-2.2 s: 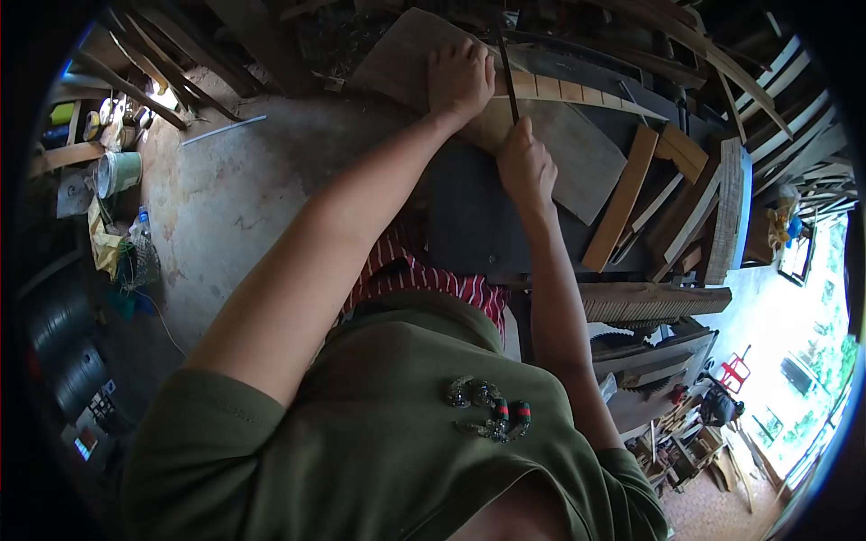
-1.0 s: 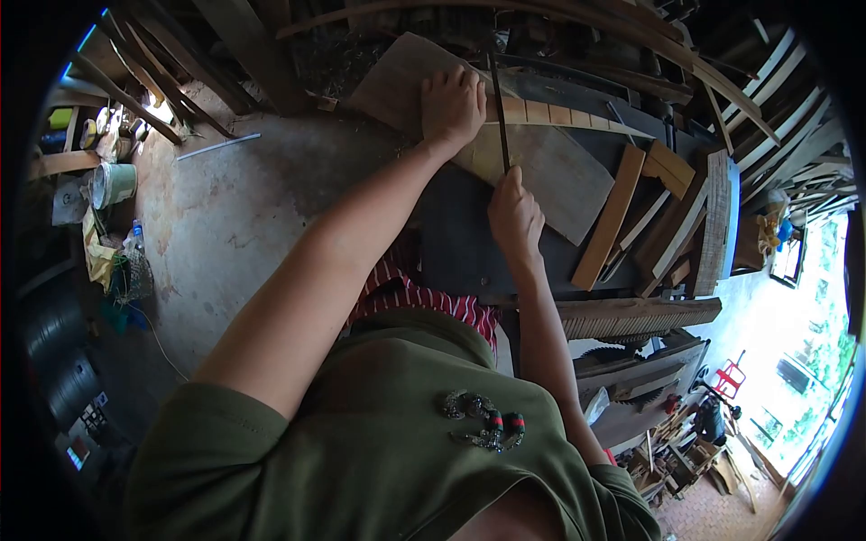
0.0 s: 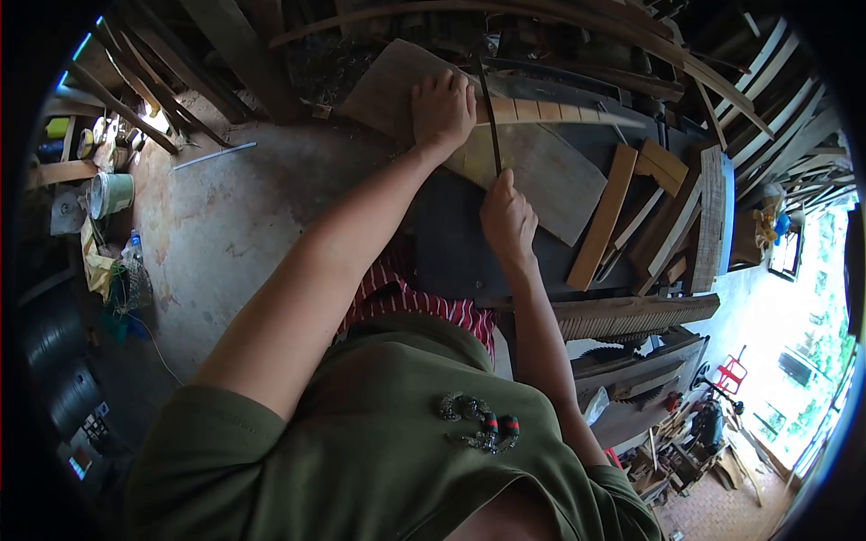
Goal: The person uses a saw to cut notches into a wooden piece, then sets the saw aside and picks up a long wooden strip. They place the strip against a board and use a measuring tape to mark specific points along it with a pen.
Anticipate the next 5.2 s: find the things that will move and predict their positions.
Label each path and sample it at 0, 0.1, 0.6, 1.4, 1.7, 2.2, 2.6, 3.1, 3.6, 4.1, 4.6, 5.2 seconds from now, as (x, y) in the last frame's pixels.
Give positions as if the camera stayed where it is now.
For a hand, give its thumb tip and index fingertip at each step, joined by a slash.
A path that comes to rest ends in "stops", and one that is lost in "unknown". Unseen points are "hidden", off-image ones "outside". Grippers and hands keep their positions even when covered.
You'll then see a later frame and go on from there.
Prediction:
thin metal hand saw: (492, 122) (494, 113) (486, 87) (491, 113) (491, 114) (491, 115) (491, 113) (491, 117) (490, 113) (491, 114) (489, 96) (488, 89)
tapered notched wooden strip: (528, 111) (525, 94) (531, 111) (529, 110) (529, 110) (529, 109) (529, 110) (529, 110) (528, 111) (528, 102) (532, 114) (533, 113)
right hand: (495, 185)/(502, 186) (504, 171)/(510, 173) (493, 146)/(498, 141) (497, 172)/(502, 165) (499, 180)/(504, 172) (498, 179)/(503, 172) (497, 177)/(504, 174) (499, 183)/(503, 181) (495, 184)/(501, 181) (498, 183)/(505, 175) (496, 152)/(500, 144) (492, 143)/(497, 139)

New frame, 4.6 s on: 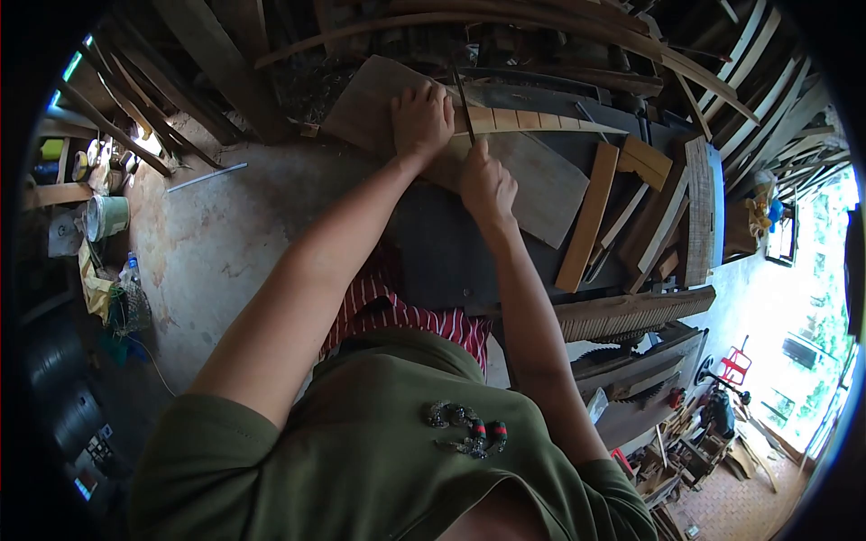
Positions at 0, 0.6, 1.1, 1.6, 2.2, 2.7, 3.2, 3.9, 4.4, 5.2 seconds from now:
thin metal hand saw: (464, 105) (464, 99) (464, 103) (466, 113) (470, 127) (468, 121) (467, 115) (466, 111) (468, 120) (463, 99)
right hand: (475, 160)/(478, 152) (470, 151)/(475, 148) (469, 158)/(476, 152) (473, 170)/(480, 168) (476, 191)/(483, 189) (475, 181)/(482, 179) (474, 173)/(481, 172) (474, 171)/(479, 169) (478, 184)/(483, 180) (472, 158)/(478, 151)

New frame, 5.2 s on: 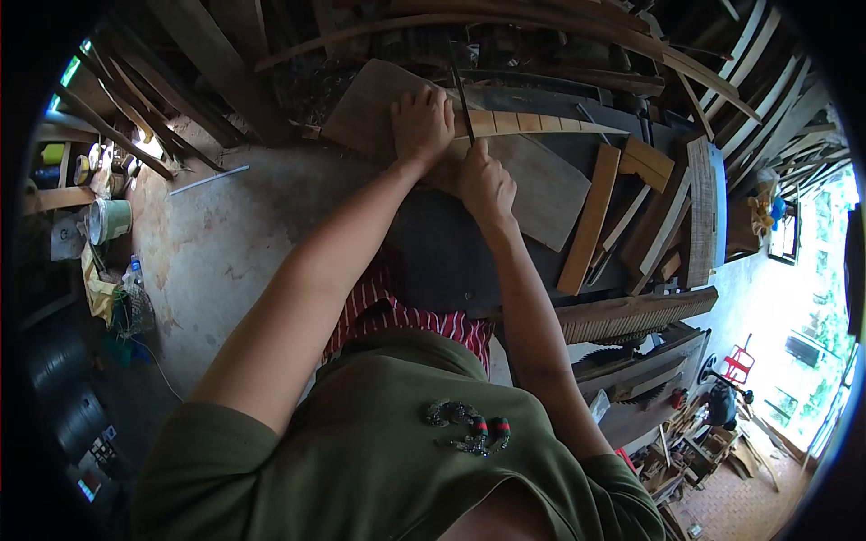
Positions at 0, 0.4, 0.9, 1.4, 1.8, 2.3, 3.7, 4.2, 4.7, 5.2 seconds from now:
thin metal hand saw: (463, 103) (463, 101) (472, 123) (465, 104) (467, 108) (464, 102) (466, 107) (470, 124) (473, 132) (472, 134)
right hand: (472, 162)/(478, 155) (472, 157)/(477, 152) (483, 186)/(487, 179) (473, 158)/(479, 150) (476, 160)/(480, 155) (475, 161)/(478, 157) (478, 167)/(481, 160) (481, 190)/(484, 185) stops

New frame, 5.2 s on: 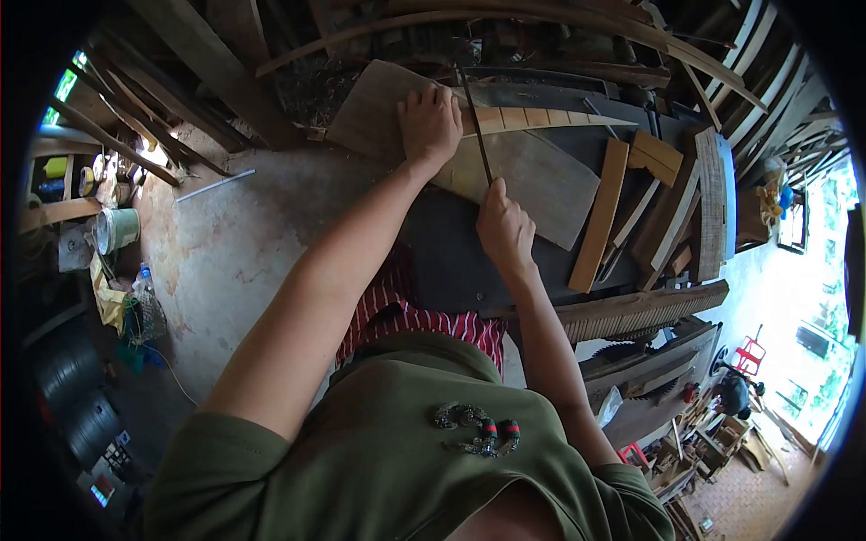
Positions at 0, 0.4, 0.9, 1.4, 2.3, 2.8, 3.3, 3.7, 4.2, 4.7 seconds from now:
thin metal hand saw: (479, 134) (478, 130) (479, 135) (478, 130) (477, 128) (476, 120) (473, 112) (476, 120) (473, 110) (470, 101)
right hand: (490, 196)/(494, 186) (490, 195)/(494, 191) (488, 199)/(494, 193) (488, 194)/(492, 188) (487, 193)/(492, 183) (488, 186)/(494, 177) (487, 170)/(491, 168) (490, 185)/(494, 178) (484, 168)/(490, 164) (482, 160)/(487, 155)

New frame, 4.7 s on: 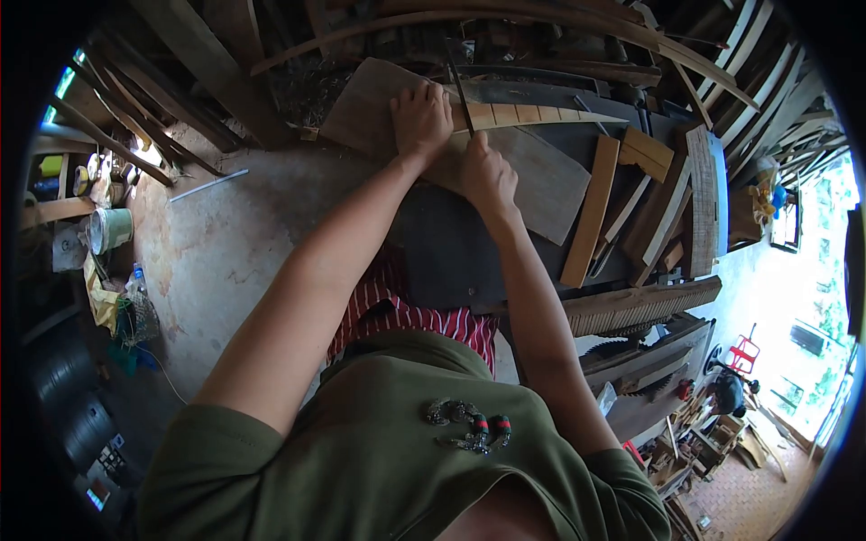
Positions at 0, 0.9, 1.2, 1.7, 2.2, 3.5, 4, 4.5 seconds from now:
thin metal hand saw: (461, 97) (461, 98) (471, 84) (575, 176) (581, 212) (572, 154) (497, 111) (496, 114)
tapered notched wooden strip: (506, 115) (506, 116) (497, 115) (503, 115) (470, 136) (428, 115) (413, 118) (410, 119)
left hand: (445, 96)/(437, 93) (446, 97)/(439, 94) (448, 96)/(440, 94) (464, 123)/(450, 99) (453, 204)/(425, 163) (461, 122)/(445, 98) stops
right hand: (473, 156)/(479, 151) (473, 155)/(479, 147) (479, 139)/(479, 147) (552, 231)/(559, 238) (559, 243)/(568, 247) (556, 209)/(558, 216) (508, 168)/(515, 173) (508, 168)/(513, 174)

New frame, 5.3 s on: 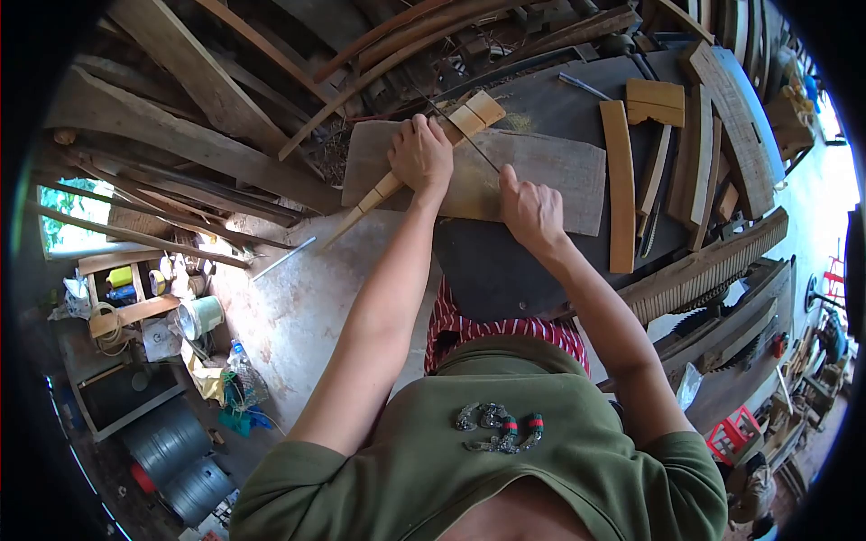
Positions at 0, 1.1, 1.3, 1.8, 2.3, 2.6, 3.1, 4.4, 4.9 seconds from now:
thin metal hand saw: (471, 142) (455, 122) (468, 141) (471, 144) (459, 131) (473, 144) (473, 141) (468, 136) (455, 119)
tapered notched wooden strip: (413, 165) (406, 153) (409, 151) stops
left hand: (436, 119)/(426, 126) (423, 109)/(419, 115) (425, 104)/(419, 115) stops
right hand: (512, 189)/(512, 182) (487, 162)/(488, 162) (506, 195)/(508, 187) (506, 199)/(508, 192) (495, 182)/(496, 175) (509, 201)/(510, 192) (510, 195)/(509, 188) (505, 188)/(504, 181) (486, 163)/(486, 153)

